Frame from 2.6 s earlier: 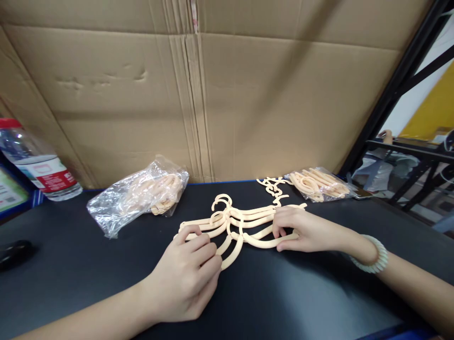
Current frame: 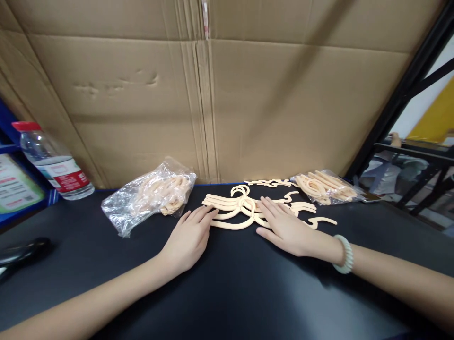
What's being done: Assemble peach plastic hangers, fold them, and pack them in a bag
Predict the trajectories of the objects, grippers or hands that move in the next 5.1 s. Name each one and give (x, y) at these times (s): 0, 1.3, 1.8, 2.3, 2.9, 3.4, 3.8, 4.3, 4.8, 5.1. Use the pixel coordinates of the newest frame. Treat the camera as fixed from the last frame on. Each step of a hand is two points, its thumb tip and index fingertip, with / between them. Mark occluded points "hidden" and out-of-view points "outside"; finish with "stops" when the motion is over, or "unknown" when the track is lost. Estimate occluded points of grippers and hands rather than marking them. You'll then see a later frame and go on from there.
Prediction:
peach plastic hanger: (253, 218) (248, 209) (253, 213) (255, 213) (251, 219) stops
left hand: (209, 224)/(220, 212) (212, 218)/(221, 204) (216, 222)/(220, 212) (220, 221)/(224, 204) (222, 232)/(222, 200) (215, 216)/(222, 206) (215, 219)/(222, 208) (215, 219)/(222, 212) (218, 228)/(230, 212) (216, 224)/(228, 210)
right hand: (259, 231)/(255, 203) (254, 214)/(253, 195) (260, 217)/(251, 198) (261, 215)/(253, 198) (260, 221)/(249, 202) (258, 217)/(251, 199) (276, 192)/(271, 189) (297, 187)/(285, 185) (286, 207)/(281, 195) (289, 192)/(286, 190)

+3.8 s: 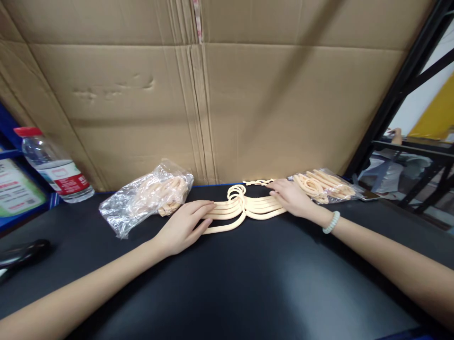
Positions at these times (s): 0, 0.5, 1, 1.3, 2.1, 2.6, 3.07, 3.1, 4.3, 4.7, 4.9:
peach plastic hanger: (245, 213) (243, 215) (243, 214) (244, 215) (244, 215) (244, 215) (246, 213) (246, 212) (277, 201) stops
peach hanger end piece: hidden hidden hidden hidden (285, 173) (233, 232) (200, 212) (198, 212) (193, 215) (193, 215) (194, 219)
left hand: (210, 219)/(217, 208) (210, 220)/(217, 213) (213, 229)/(225, 212) (211, 225)/(223, 211) (225, 250)/(240, 245) (238, 242)/(232, 234) (207, 215)/(207, 228) (205, 214)/(205, 226) (214, 220)/(212, 225) (212, 225)/(209, 226) (211, 231)/(208, 230)
right hand: (271, 192)/(266, 189) (292, 186)/(281, 184) (282, 206)/(277, 195) (285, 191)/(282, 190) (292, 183)/(279, 177) (255, 238)/(236, 223) (259, 220)/(262, 222) (259, 219)/(263, 221) (278, 206)/(274, 205) (279, 207)/(274, 204) (277, 209)/(274, 208)

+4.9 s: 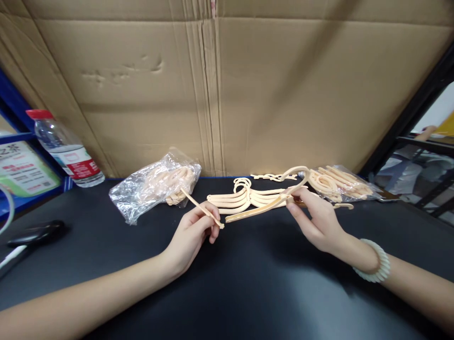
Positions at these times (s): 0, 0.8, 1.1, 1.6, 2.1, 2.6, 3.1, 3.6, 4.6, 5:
peach plastic hanger: (289, 196) (287, 197) (289, 198) (288, 201) (286, 209) (284, 210) (286, 192) (259, 228) (255, 212) (257, 212)
peach hanger end piece: (203, 209) (203, 206) (202, 205) (211, 202) (209, 203) (207, 203) (203, 209) (181, 248) (190, 213) (190, 214)
left hand: (219, 222)/(217, 221) (226, 212)/(218, 217) (227, 216)/(222, 219) (227, 220)/(224, 220) (230, 226)/(217, 224) (230, 221)/(214, 222) (228, 219)/(228, 222) (243, 296)/(260, 286) (240, 279)/(255, 246) (237, 274)/(253, 249)
right hand: (291, 203)/(286, 203) (290, 204)/(286, 203) (291, 203)/(287, 201) (293, 207)/(286, 202) (290, 212)/(280, 210) (288, 214)/(279, 211) (286, 197)/(284, 187) (270, 227)/(263, 222) (261, 219)/(260, 196) (266, 218)/(264, 216)

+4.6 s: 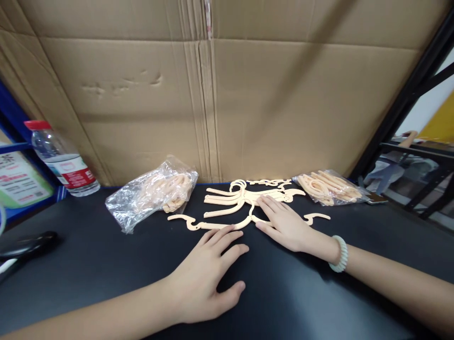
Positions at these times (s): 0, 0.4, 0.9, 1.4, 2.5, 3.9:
peach hanger end piece: (188, 220) (190, 220) (189, 222) (185, 226) (177, 232) (177, 232)
peach hanger end piece: hidden hidden hidden hidden (282, 182) (216, 232)
left hand: (238, 284)/(251, 251) (235, 279)/(250, 254) (234, 279)/(249, 252) (234, 276)/(249, 252) (234, 279)/(248, 254) (233, 236)/(232, 249)
right hand: (257, 224)/(256, 202) (262, 223)/(260, 221) (263, 220)/(259, 220) (267, 220)/(257, 219) (281, 181)/(277, 183) (258, 202)/(256, 204)

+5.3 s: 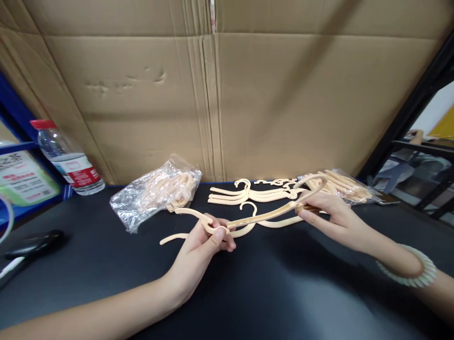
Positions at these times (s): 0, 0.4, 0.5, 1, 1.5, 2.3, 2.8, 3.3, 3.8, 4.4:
peach plastic hanger: (297, 203) (297, 204) (297, 203) (297, 206) (296, 206) (294, 206) (290, 215) (293, 208) stops
peach hanger end piece: (202, 218) (204, 219) (205, 219) (209, 221) stops
left hand: (227, 226)/(221, 232) (228, 227)/(221, 233) (228, 227)/(221, 233) (232, 232)/(225, 236) (233, 236)/(224, 239) stops

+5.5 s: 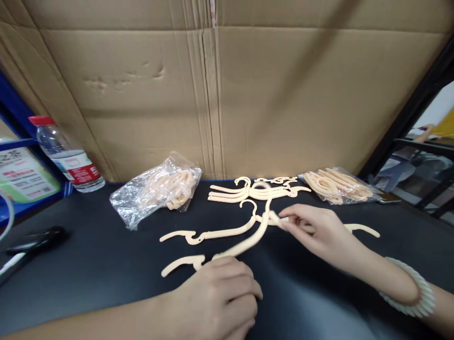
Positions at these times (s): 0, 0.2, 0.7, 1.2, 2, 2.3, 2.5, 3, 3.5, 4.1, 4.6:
peach plastic hanger: (268, 216) (261, 229) (260, 220) (260, 218) stops
peach hanger end piece: (190, 261) (181, 258) (184, 243) (186, 239) (193, 228) stops
peach hanger end piece: hidden hidden hidden hidden hidden hidden hidden hidden (289, 178) (282, 171) (228, 236)
left hand: (255, 321)/(268, 338) (248, 302)/(259, 309) (244, 290)/(256, 275) (242, 286)/(254, 271) (239, 283)/(253, 267) (241, 286)/(255, 269) (240, 285)/(255, 270) (241, 287)/(254, 272) (241, 287)/(255, 273) (241, 279)/(252, 265) (244, 239)/(247, 258)
right hand: (287, 220)/(283, 220) (284, 232)/(279, 231) (287, 223)/(280, 227) (282, 226)/(278, 222) (284, 222)/(279, 218) (285, 217)/(280, 213) (292, 200)/(288, 200) (288, 177)/(288, 176) (289, 179)/(289, 175) (288, 169)/(288, 172) (245, 240)/(246, 246)

